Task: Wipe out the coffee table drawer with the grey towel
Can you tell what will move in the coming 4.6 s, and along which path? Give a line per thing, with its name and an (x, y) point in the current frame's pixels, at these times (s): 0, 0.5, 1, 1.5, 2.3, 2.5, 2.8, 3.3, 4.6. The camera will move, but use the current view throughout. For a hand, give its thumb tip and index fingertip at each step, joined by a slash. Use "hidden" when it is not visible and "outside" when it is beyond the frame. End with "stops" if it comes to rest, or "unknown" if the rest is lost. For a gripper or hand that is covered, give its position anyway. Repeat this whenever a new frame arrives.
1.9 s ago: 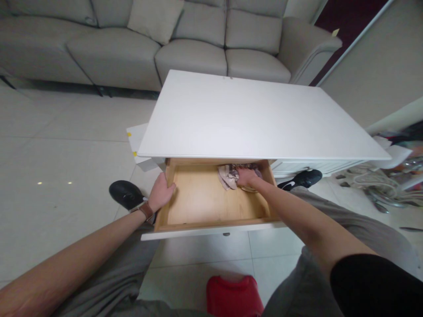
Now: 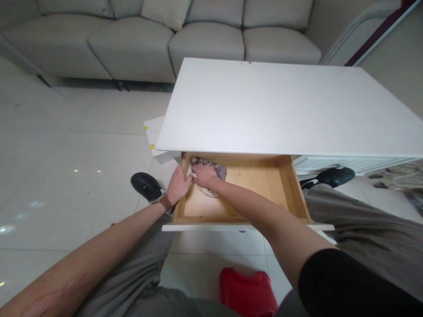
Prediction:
grey patterned towel: (208, 174) (204, 197) (266, 175) (224, 175) (204, 164) (204, 162) (230, 162) (271, 164) (214, 163)
right hand: (194, 178)/(194, 170) (200, 209)/(190, 207) (256, 174)/(255, 166) (220, 183)/(214, 175) (200, 172)/(196, 172) (200, 170)/(194, 171) (226, 170)/(224, 170) (266, 170)/(259, 171) (211, 172)/(209, 173)

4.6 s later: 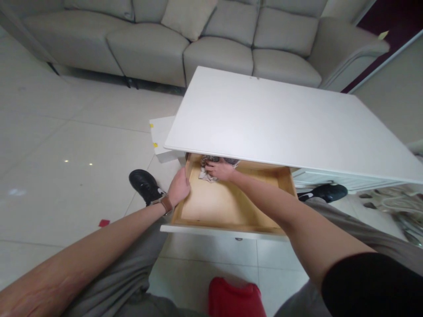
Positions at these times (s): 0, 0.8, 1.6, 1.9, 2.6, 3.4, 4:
grey patterned towel: (217, 167) (274, 177) (265, 194) stops
right hand: (213, 175)/(211, 177) (266, 179)/(264, 180) (260, 199)/(259, 192) stops

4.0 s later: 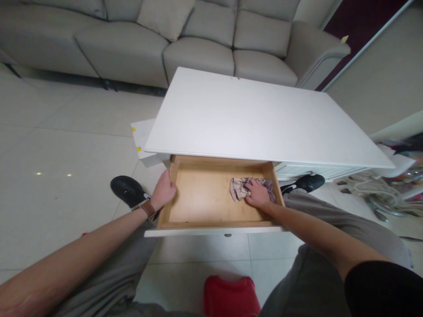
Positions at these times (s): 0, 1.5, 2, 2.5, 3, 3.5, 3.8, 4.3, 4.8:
grey patterned towel: (251, 189) (220, 180) (222, 175) (251, 207) (242, 208) (210, 200) (194, 200) (199, 175) (192, 201)
right hand: (247, 196)/(246, 188) (213, 186)/(213, 177) (218, 186)/(215, 173) (253, 211)/(243, 197) (244, 215)/(234, 207) (206, 206)/(198, 196) (189, 210)/(175, 214) (191, 181)/(181, 176) (186, 213)/(177, 217)

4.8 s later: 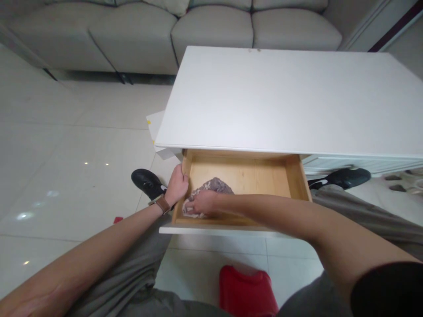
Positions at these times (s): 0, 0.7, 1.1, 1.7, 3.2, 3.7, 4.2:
grey patterned towel: (207, 195) (252, 185) (255, 195) (207, 191) hidden (284, 178) (269, 168)
right hand: (202, 207)/(193, 211) (251, 195)/(236, 199) (253, 209)/(238, 216) (195, 203)/(191, 206) unknown

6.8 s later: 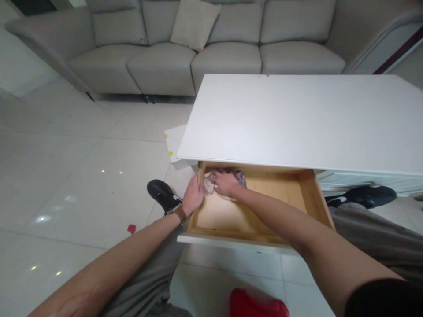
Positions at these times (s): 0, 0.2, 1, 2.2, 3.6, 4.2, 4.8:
grey patterned towel: (224, 182) (222, 183) (268, 185) (214, 177) (303, 182) (288, 184) (222, 184)
right hand: (214, 191)/(210, 184) (212, 183)/(210, 177) (259, 188)/(254, 177) (209, 179)/(207, 173) (289, 193)/(281, 188) (279, 184)/(275, 181) (208, 191)/(207, 184)

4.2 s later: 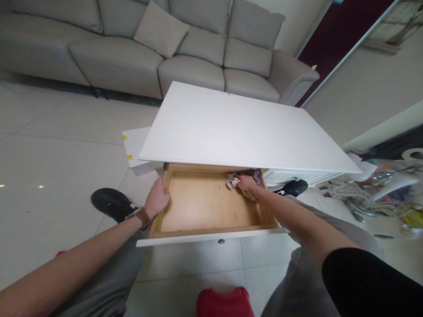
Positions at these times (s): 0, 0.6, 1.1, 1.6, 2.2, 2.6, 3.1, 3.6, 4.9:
grey patterned towel: (245, 182) (189, 186) (245, 186) (245, 183) (255, 205) (253, 187) (250, 197) (252, 198) (262, 180)
right hand: (238, 182)/(236, 180) (174, 193)/(173, 187) (243, 193)/(241, 179) (241, 184)/(239, 184) (254, 208)/(252, 206) (252, 186)/(247, 184) (252, 199)/(248, 195) (252, 196)/(248, 195) (272, 188)/(267, 178)

